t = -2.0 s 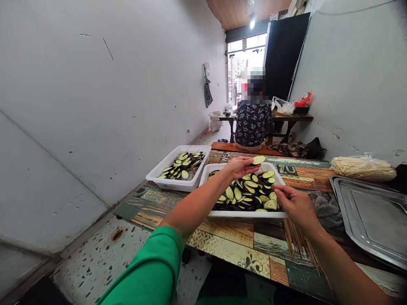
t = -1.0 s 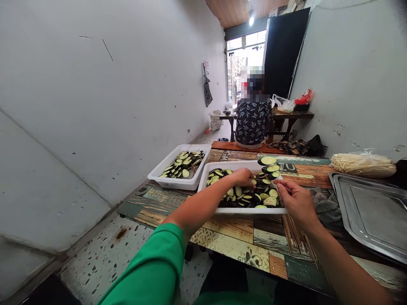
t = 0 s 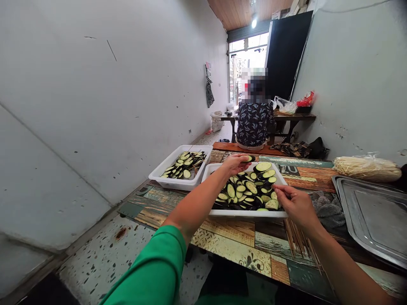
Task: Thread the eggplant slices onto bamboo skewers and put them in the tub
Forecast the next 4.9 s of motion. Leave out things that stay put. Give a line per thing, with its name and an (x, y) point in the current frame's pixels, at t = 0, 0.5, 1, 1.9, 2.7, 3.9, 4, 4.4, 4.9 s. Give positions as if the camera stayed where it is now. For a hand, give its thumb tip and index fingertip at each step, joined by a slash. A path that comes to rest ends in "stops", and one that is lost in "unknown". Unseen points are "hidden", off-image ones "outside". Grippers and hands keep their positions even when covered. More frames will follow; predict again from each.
bamboo skewer with eggplant slices: (268, 174) (268, 174) (268, 175) (266, 175) (267, 176) (271, 172) (271, 171) (264, 167) (267, 165)
large oval eggplant slice: (263, 167) (263, 167) (262, 166) (261, 168) (262, 171) (266, 165) (267, 164) (260, 159) (263, 158)
small eggplant slice: (249, 158) (249, 161) (253, 161) (253, 157) (255, 160) (261, 158) (263, 157) (256, 153) (259, 151)
left hand: (249, 158)/(248, 156) (252, 165)/(250, 156) (252, 163)/(251, 160) (250, 158)/(252, 156) (254, 162)/(254, 160) (256, 153)/(258, 160) (263, 158)/(263, 164) (263, 159)/(263, 161) (269, 162)/(272, 166)

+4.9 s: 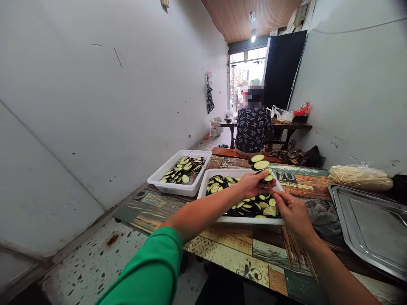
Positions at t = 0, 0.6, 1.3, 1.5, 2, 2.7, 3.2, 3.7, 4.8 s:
bamboo skewer with eggplant slices: (265, 172) (271, 174) (263, 178) (265, 177) (263, 178) (263, 177) (266, 177) (271, 173) (255, 161)
large oval eggplant slice: (261, 165) (266, 164) (258, 167) (266, 175) (261, 175) (261, 175) (264, 174) (269, 170) (249, 157)
small eggplant slice: (257, 158) (263, 157) (252, 161) (256, 160) (253, 160) (252, 160) (258, 163) (265, 160) (244, 151)
left hand: (267, 169)/(270, 173) (278, 178)/(278, 183) (255, 161)/(262, 164) (263, 165)/(268, 169) (249, 156)/(253, 158) (250, 158)/(254, 159) (254, 160)/(259, 161) (255, 154)/(268, 156) (241, 149)/(240, 150)

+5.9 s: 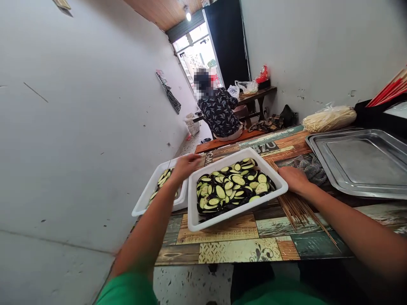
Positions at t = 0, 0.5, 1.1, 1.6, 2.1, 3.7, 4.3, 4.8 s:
thin bamboo skewer: hidden (284, 144) (254, 154) (247, 157) (252, 157) hidden (251, 163) (251, 164)
wide seeded eggplant slice: hidden hidden hidden hidden (242, 166) (237, 152) stops
left hand: (200, 162)/(202, 159) (238, 183)/(242, 177) (244, 161)/(243, 166) (245, 165)/(240, 169) (248, 161)/(243, 161) (233, 155)/(236, 152) (231, 149)/(235, 148) (232, 151)/(235, 148)
right hand: (279, 179)/(280, 181) (286, 152)/(283, 159) (271, 169)/(267, 169) (260, 167)/(258, 165) (263, 165)/(260, 163) unknown

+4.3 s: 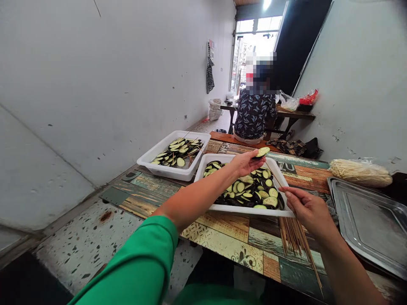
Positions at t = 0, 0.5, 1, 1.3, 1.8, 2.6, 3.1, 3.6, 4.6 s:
thin bamboo skewer: (273, 175) (273, 175) (277, 175) (277, 176) (281, 181) (278, 183) (283, 180) (281, 181) (276, 178)
wide seeded eggplant slice: (262, 152) (260, 155) (267, 155) (269, 158) (277, 167) (271, 165) (277, 167) (276, 166) (268, 157)
left hand: (258, 151)/(262, 153) (258, 154)/(262, 153) (263, 154)/(267, 153) (267, 158)/(271, 157) (272, 166)/(278, 165) (267, 165)/(272, 163) (271, 167)/(276, 166) (272, 165)/(277, 163) (264, 156)/(265, 154)
right hand: (285, 193)/(278, 190) (283, 194)/(276, 190) (284, 192)/(278, 188) (283, 191)/(278, 183) (283, 191)/(278, 177) (282, 193)/(277, 182) (284, 191)/(278, 183) (283, 191)/(276, 185) (282, 191)/(277, 187)

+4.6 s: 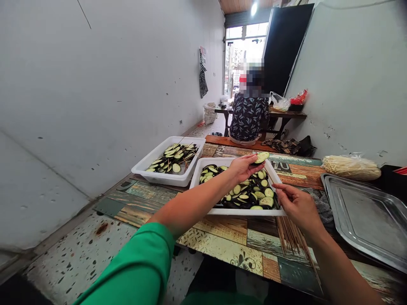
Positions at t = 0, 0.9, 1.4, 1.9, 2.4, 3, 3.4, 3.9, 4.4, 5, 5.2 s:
thin bamboo skewer: (270, 178) (280, 174) (277, 176) (273, 163) (273, 168) (266, 180) (267, 175) stops
wide seeded eggplant slice: (261, 158) (283, 167) (277, 167) (282, 177) (280, 179) (273, 189) (275, 186) stops
oval eggplant slice: hidden hidden hidden hidden hidden (244, 160) (246, 163) (247, 185) (249, 170) (245, 164) (248, 163)
left hand: (257, 158)/(258, 155) (279, 168)/(278, 164) (271, 161)/(272, 162) (277, 172)/(275, 178) (244, 188)/(245, 187) (245, 158)/(246, 159) (250, 159)/(246, 160) (253, 190)/(247, 185) (255, 169)/(251, 167) (253, 166)/(246, 161) (257, 163)/(251, 159)
right hand: (276, 191)/(271, 187) (284, 189)/(279, 174) (280, 188)/(275, 183) (283, 186)/(278, 189) (281, 187)/(277, 191) (278, 197)/(274, 201) (279, 195)/(274, 198) stops

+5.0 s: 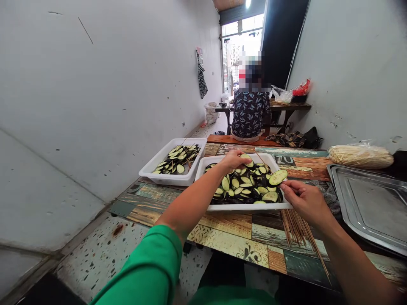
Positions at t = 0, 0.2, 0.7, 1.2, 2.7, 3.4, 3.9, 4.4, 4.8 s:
oval eggplant slice: (247, 160) (249, 158) (248, 153) (246, 150) (253, 152) (257, 150) (260, 149) (266, 149) (255, 150)
left hand: (254, 161)/(248, 157) (258, 158)/(252, 155) (250, 152)/(250, 152) (248, 149)/(246, 148) (253, 151)/(253, 150) (253, 151)/(255, 150) (257, 150)/(260, 151) (261, 148)/(262, 146) (254, 146)/(254, 149)
right hand: (282, 186)/(278, 190) (282, 187)/(277, 189) (281, 188)/(276, 192) (280, 189)/(276, 193) (281, 189)/(283, 199) (282, 187)/(283, 196) (282, 186)/(282, 195) (282, 183)/(278, 188) (282, 185)/(276, 185)

